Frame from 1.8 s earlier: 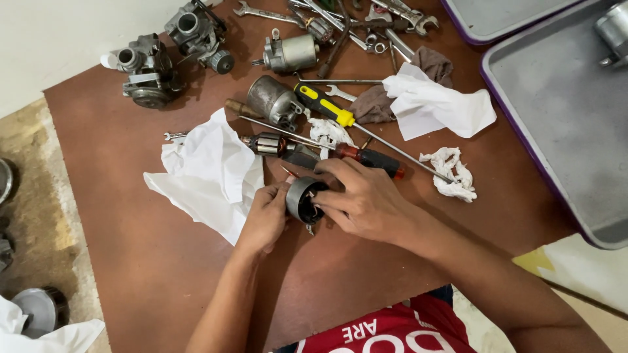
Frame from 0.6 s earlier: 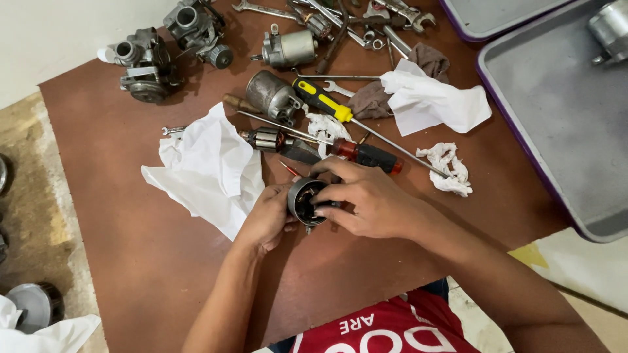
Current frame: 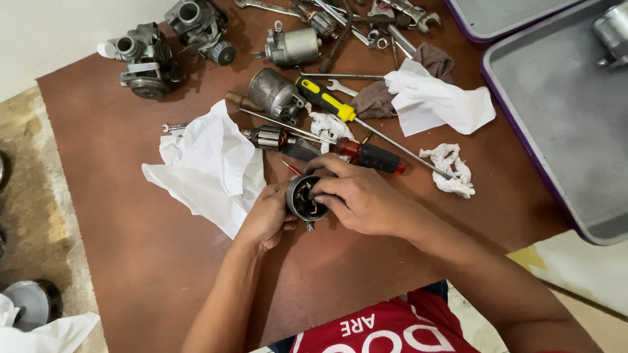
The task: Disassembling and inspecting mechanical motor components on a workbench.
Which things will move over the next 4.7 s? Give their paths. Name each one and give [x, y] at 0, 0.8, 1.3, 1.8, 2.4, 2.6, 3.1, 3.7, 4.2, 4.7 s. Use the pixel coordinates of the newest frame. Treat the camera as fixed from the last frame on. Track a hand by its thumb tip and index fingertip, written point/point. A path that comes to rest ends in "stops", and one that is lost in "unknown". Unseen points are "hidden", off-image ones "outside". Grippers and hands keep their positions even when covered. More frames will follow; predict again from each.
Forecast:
round gray metal motor end housing: [307, 198] [310, 198] [313, 200] [316, 203] stops
left hand: [296, 181]/[300, 202] [295, 172]/[307, 199] [299, 173]/[307, 199] [303, 176]/[310, 201] [302, 173]/[311, 198] [305, 173]/[312, 199] [308, 174]/[317, 199] [309, 176]/[315, 201] stops
right hand: [317, 199]/[313, 196] [322, 202]/[318, 198] [326, 212]/[321, 202] [334, 210]/[323, 206] [329, 213]/[329, 200] [332, 212]/[330, 205] [334, 209]/[327, 208] [330, 212]/[323, 207] [331, 212]/[327, 206] [327, 219]/[327, 199]

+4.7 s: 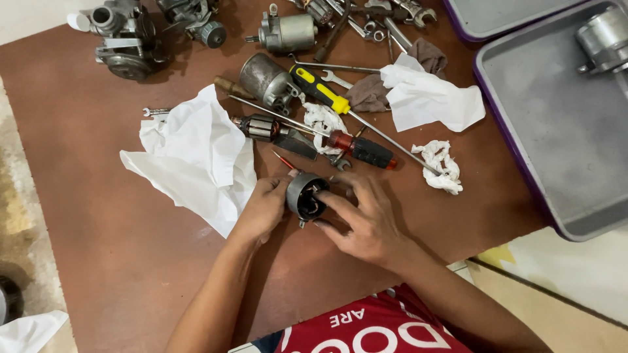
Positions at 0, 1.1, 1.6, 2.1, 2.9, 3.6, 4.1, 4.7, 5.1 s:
left hand: [296, 168]/[301, 196] [293, 176]/[301, 201] [299, 176]/[304, 203] [296, 176]/[301, 203] [299, 176]/[301, 203] [300, 173]/[303, 198] [289, 161]/[299, 187] [283, 158]/[293, 186] [284, 157]/[292, 191]
right hand: [319, 212]/[320, 192] [316, 218]/[314, 202] [319, 218]/[311, 206] [322, 225]/[316, 211] [322, 212]/[318, 208] [319, 202]/[315, 205] [318, 222]/[312, 197] [307, 214]/[305, 188] [308, 211]/[303, 193]

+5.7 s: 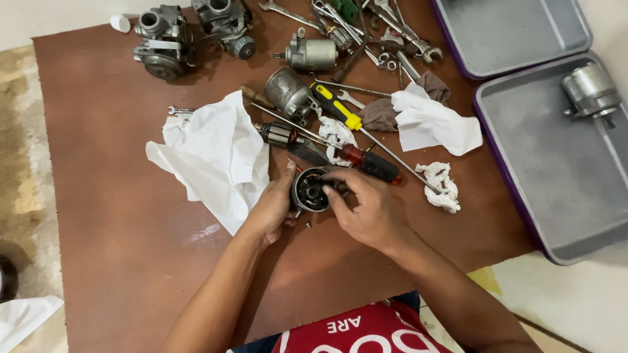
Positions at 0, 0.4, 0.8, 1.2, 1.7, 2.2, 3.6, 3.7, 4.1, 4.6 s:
left hand: [293, 162]/[299, 192] [291, 162]/[296, 191] [290, 162]/[297, 192] [299, 163]/[306, 186] [297, 162]/[307, 189] [301, 166]/[306, 192] [289, 158]/[307, 179] [293, 162]/[304, 178] [294, 160]/[306, 185] [293, 154]/[307, 186]
right hand: [329, 190]/[327, 176] [327, 180]/[321, 170] [327, 180]/[321, 171] [323, 180]/[332, 173] [330, 187]/[325, 179] [326, 187]/[323, 169] [320, 181]/[318, 168] [321, 179]/[319, 166] [320, 177]/[319, 167] [322, 184]/[321, 174]

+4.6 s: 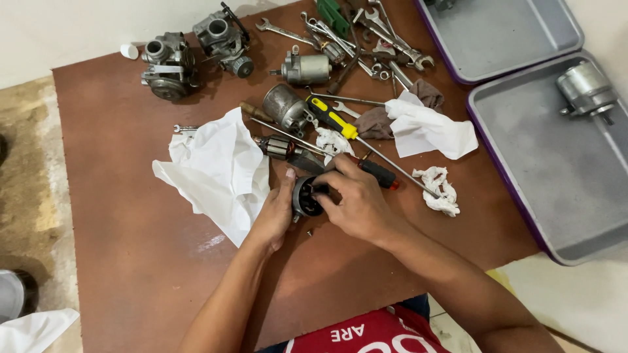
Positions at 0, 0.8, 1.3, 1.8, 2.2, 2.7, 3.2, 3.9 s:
right hand: [320, 195]/[318, 185] [315, 194]/[313, 182] [312, 191]/[313, 181] [314, 189]/[313, 168] [313, 190]/[311, 169] [314, 191]/[312, 171] [311, 183]/[313, 177] [313, 188]/[311, 175]

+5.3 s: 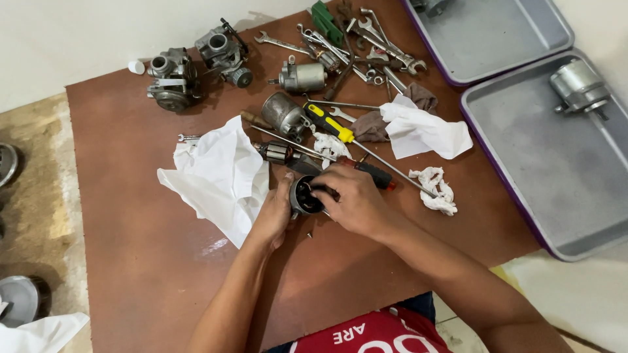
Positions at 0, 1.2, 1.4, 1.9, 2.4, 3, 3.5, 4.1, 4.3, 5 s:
round gray metal motor end housing: [309, 195] [298, 167] [302, 149] [297, 92] [292, 101] [295, 103] [297, 102] [300, 105] stops
left hand: [291, 167]/[300, 202] [279, 134]/[303, 170] [282, 111]/[306, 148] [251, 81]/[279, 73] [254, 106]/[287, 72] [255, 108]/[290, 77] [256, 103]/[292, 73] [256, 101]/[281, 93] [259, 101]/[286, 84] [261, 99]/[293, 89]
right hand: [316, 191]/[313, 183] [306, 166]/[305, 155] [314, 147]/[311, 140] [307, 100]/[312, 91] [299, 111]/[303, 99] [302, 116]/[303, 106] [306, 111]/[305, 98] [308, 114]/[310, 98] [310, 110]/[311, 94] [312, 110]/[316, 97]

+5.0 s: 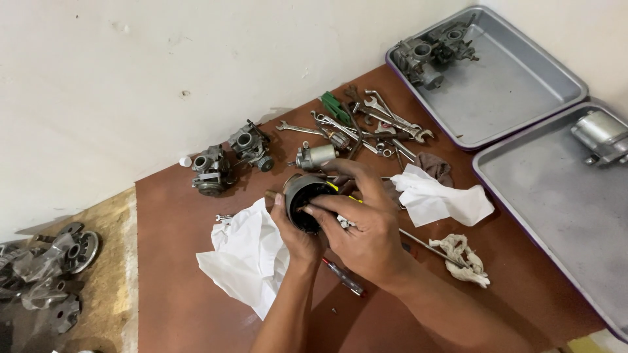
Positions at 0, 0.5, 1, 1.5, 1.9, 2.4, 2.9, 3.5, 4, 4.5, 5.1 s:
round gray metal motor end housing: [310, 202] [319, 204] [326, 208] [332, 208] [332, 210] [333, 210] [329, 210] [331, 211] [330, 210] [330, 211] [336, 208]
left hand: [277, 197]/[305, 184] [289, 198]/[322, 183] [292, 190]/[317, 193] [302, 186]/[323, 199] [301, 179]/[322, 196] [301, 183]/[338, 200] [307, 175]/[324, 177] [315, 198]/[339, 207] [315, 200]/[331, 200] [325, 202]/[335, 195] [309, 191]/[331, 197]
right hand: [311, 212]/[312, 201] [321, 208]/[318, 197] [327, 202]/[326, 201] [334, 194]/[329, 191] [334, 203]/[330, 195] [337, 205]/[332, 190] [326, 202]/[319, 191] [324, 206]/[323, 203] [339, 205]/[330, 201] [341, 207]/[344, 185] [346, 205]/[323, 179]

